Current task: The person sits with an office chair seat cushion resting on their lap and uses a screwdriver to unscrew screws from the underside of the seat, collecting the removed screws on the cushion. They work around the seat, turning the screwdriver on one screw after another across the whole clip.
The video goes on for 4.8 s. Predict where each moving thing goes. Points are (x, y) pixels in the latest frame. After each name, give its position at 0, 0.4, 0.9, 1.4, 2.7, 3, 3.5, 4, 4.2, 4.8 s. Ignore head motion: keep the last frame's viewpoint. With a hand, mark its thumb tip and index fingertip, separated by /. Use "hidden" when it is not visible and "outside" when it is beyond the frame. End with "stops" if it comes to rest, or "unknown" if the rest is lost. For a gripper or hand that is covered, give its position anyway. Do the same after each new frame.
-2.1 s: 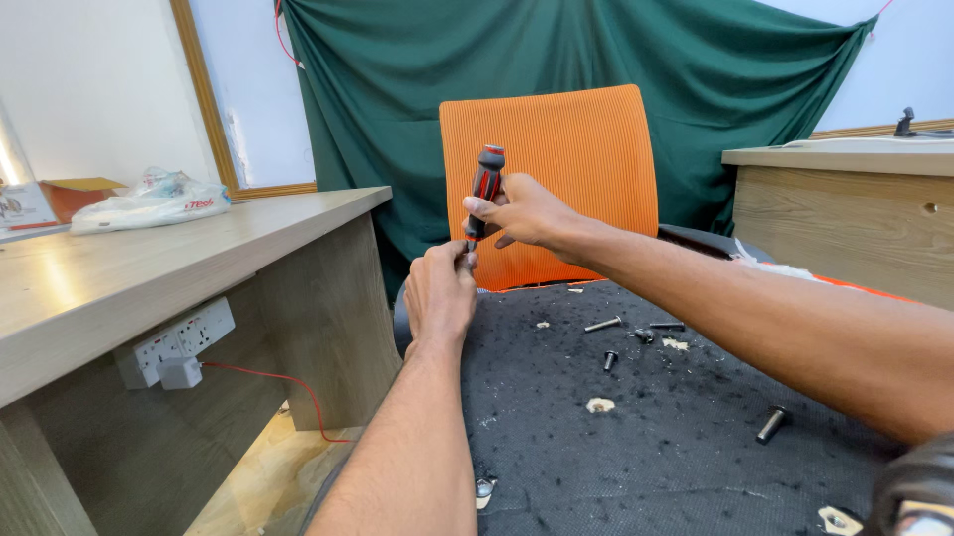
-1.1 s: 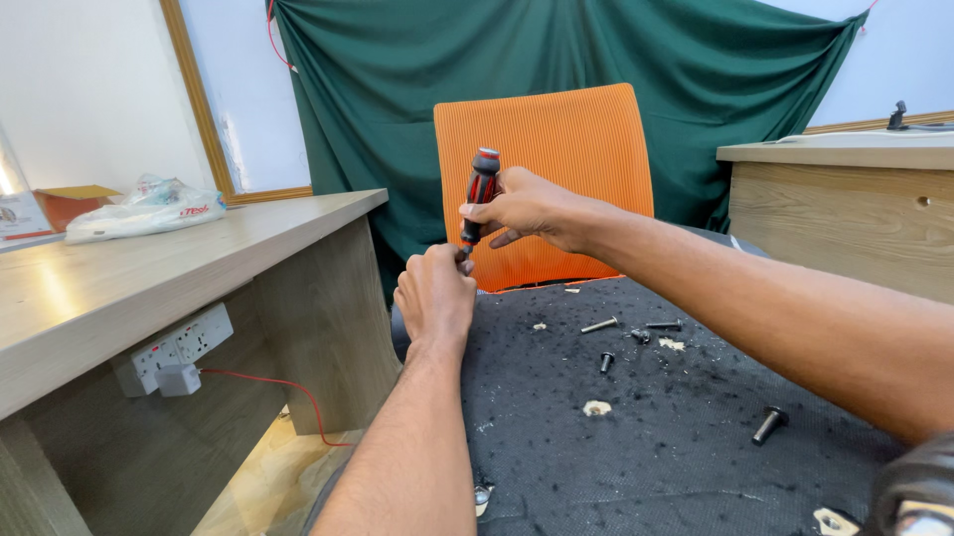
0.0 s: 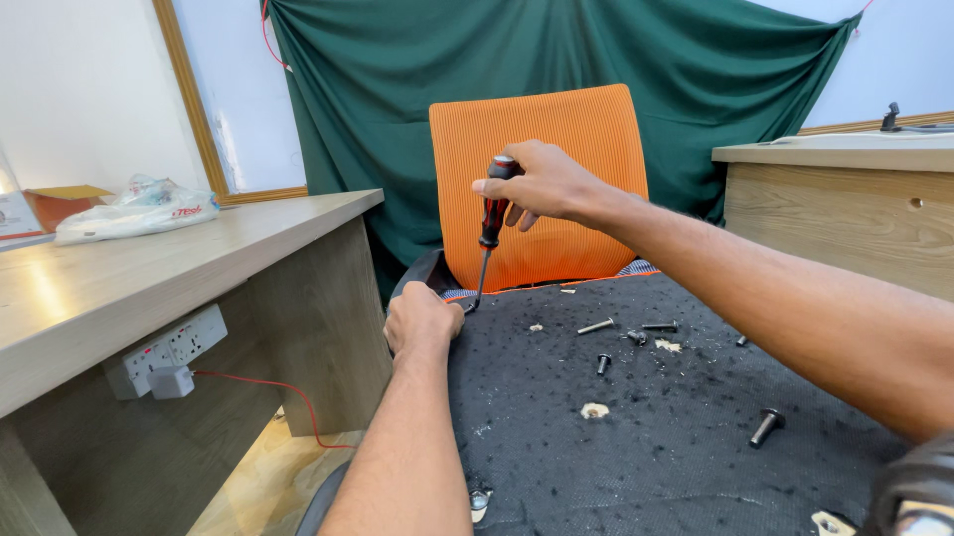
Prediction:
red and black screwdriver: (492, 226) (501, 223) (541, 186) (572, 215) (909, 246) (887, 258) (829, 245) (860, 259) (861, 260) (760, 234)
orange seat cushion with black underside: (635, 409) (635, 409) (635, 409) (635, 409) (659, 386) (650, 378) (637, 346) (637, 342) (638, 341) (613, 328)
short black screw: hidden (488, 308) (491, 292) (495, 275) stops
left hand: (449, 315)/(434, 302) (469, 317)/(474, 303) (485, 309)/(479, 305) (487, 299)/(492, 293) (441, 326)/(431, 368) (440, 324)/(432, 347) (430, 293)/(412, 302) (439, 307)/(428, 331) (438, 314)/(430, 343) (440, 308)/(418, 329)
right hand: (475, 183)/(495, 192) (485, 176)/(505, 185) (534, 132)/(548, 146) (548, 162)/(556, 183) (806, 273)/(868, 268) (795, 275)/(851, 271) (752, 248)/(786, 241) (773, 257)/(825, 264) (782, 262)/(831, 276) (735, 259)/(778, 258)

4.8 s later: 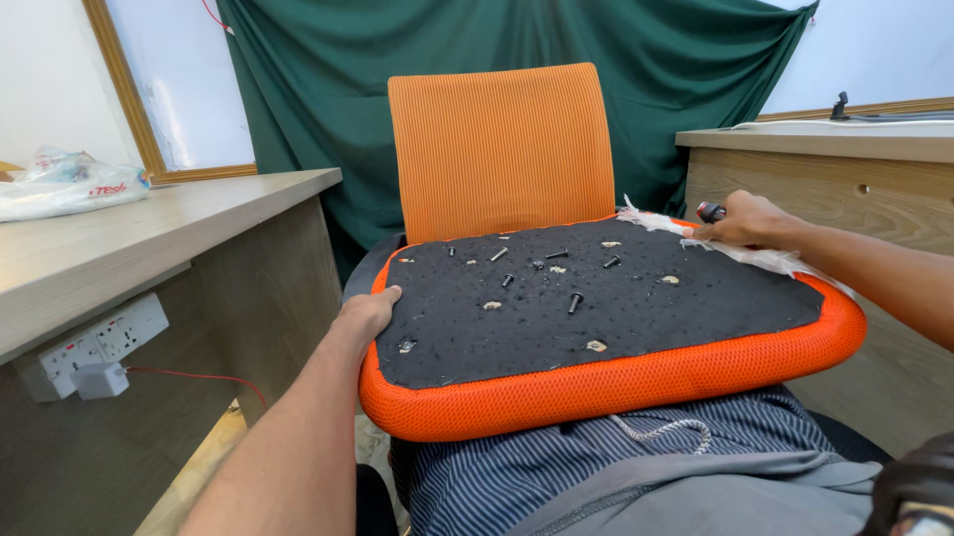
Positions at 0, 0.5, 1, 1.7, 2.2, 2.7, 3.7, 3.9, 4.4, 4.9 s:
red and black screwdriver: (715, 214) (698, 193) (697, 186) (673, 188) (652, 193) (547, 224) (446, 235) (445, 233) (440, 233) (425, 225)
left hand: (397, 289)/(376, 311) (419, 296)/(402, 288) (413, 317)/(412, 309) (487, 315)/(473, 302) (513, 327)/(502, 332) (405, 348)/(402, 336) (383, 342)/(392, 329) (387, 344)/(396, 331) (384, 340)/(399, 333) (420, 313)/(416, 303)
right hand: (692, 239)/(732, 239) (680, 205)/(687, 197) (662, 163)/(667, 181) (653, 181)/(632, 212) (633, 191)/(608, 222) (496, 243)/(496, 264) (416, 271)/(419, 282) (418, 270)/(422, 279) (412, 274)/(417, 280) (401, 271)/(419, 278)

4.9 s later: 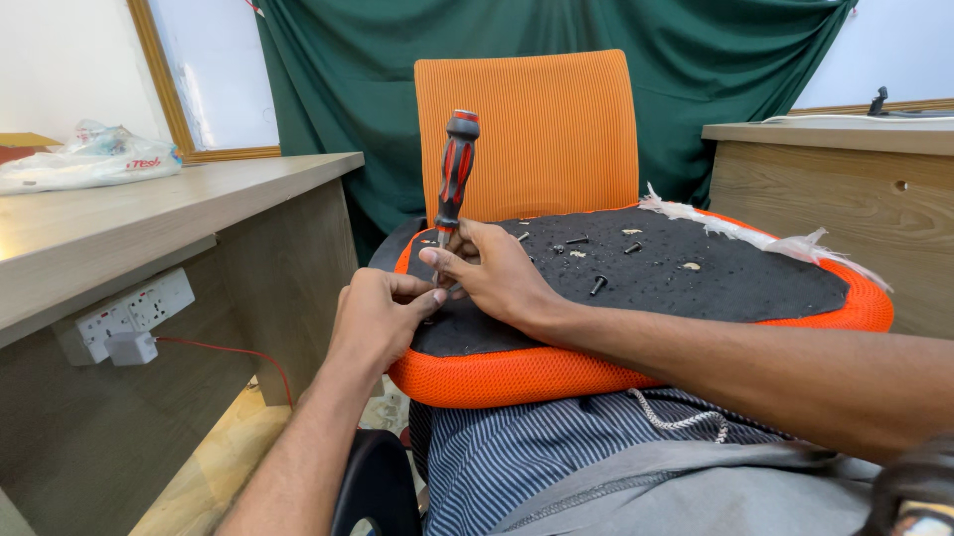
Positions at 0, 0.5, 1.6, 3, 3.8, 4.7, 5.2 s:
red and black screwdriver: (449, 208) (420, 208) (424, 209) (421, 209) (428, 209) (454, 212) (440, 209)
left hand: (441, 294)/(437, 286) (433, 304)/(424, 301) (435, 305)/(423, 299) (432, 277)/(425, 266) (436, 289)/(423, 275) (439, 282)/(439, 277) (437, 280)/(435, 273)
right hand: (424, 252)/(441, 261) (411, 201)/(415, 198) (420, 199)/(424, 215) (417, 197)/(402, 204) (417, 190)/(413, 195) (433, 186)/(440, 208) (440, 206)/(430, 197)

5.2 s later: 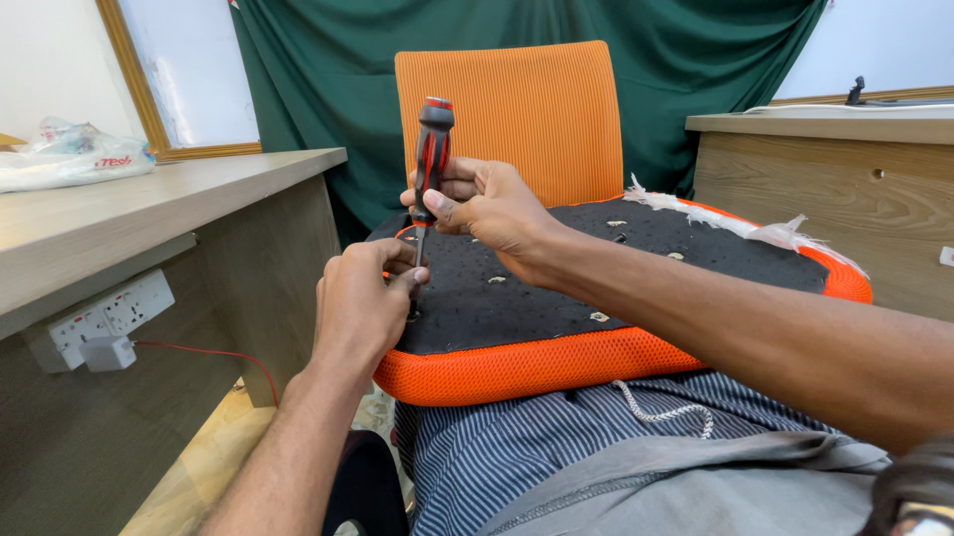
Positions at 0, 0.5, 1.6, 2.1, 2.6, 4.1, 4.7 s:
red and black screwdriver: (425, 199) (420, 200) (432, 201) (437, 202) (447, 198) stops
left hand: (423, 273)/(421, 266) (423, 279)/(414, 269) (436, 275)/(412, 268) (425, 281)/(419, 274) (430, 310)/(410, 303) (422, 311)/(409, 309) (422, 311)/(406, 310)
right hand: (424, 197)/(415, 187) (417, 214)/(404, 185) (412, 160)/(421, 162) (422, 134)/(460, 132) (426, 138)/(477, 145) (441, 147)/(457, 144) (446, 145)/(463, 144)

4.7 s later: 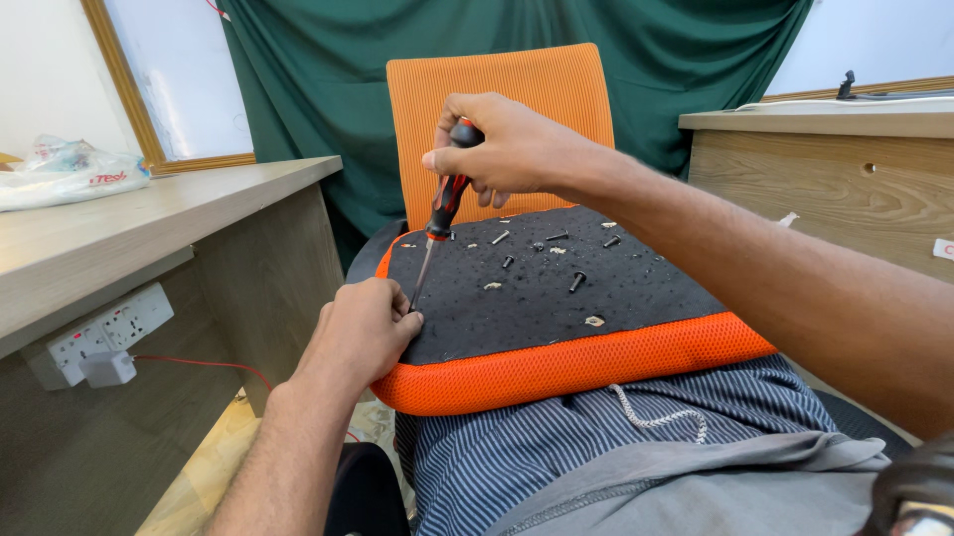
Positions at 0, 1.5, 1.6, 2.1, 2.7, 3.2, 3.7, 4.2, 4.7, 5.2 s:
left hand: (417, 322)/(400, 321) (416, 323)/(410, 312) (416, 324)/(410, 311) (424, 323)/(406, 313) (424, 322)/(403, 314) (425, 328)/(400, 322) (424, 323)/(408, 314) (420, 320)/(410, 312) (418, 319)/(408, 308) (383, 293)/(423, 260)
right hand: (434, 157)/(452, 155) (428, 164)/(473, 159) (438, 165)/(471, 162) (428, 155)/(465, 163) (426, 146)/(445, 154) (425, 152)/(457, 167) (427, 163)/(453, 156) (450, 155)/(500, 163) (436, 147)/(463, 154) (430, 148)/(470, 148)

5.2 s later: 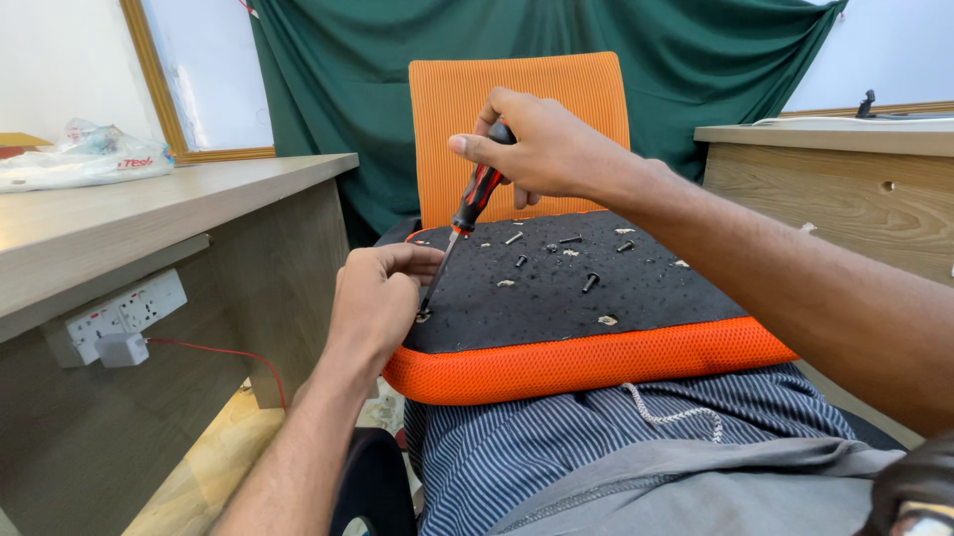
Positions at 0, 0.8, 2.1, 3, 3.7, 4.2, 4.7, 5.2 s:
left hand: (402, 284)/(442, 254) (392, 298)/(436, 255) (436, 277)/(441, 261) (434, 282)/(429, 271) (436, 316)/(420, 307) stops
right hand: (455, 142)/(494, 145) (468, 152)/(486, 151) (471, 165)/(485, 162) (446, 190)/(442, 183) (457, 193)/(448, 179) (454, 191)/(451, 188) (460, 199)/(460, 189) (458, 186)/(460, 182)

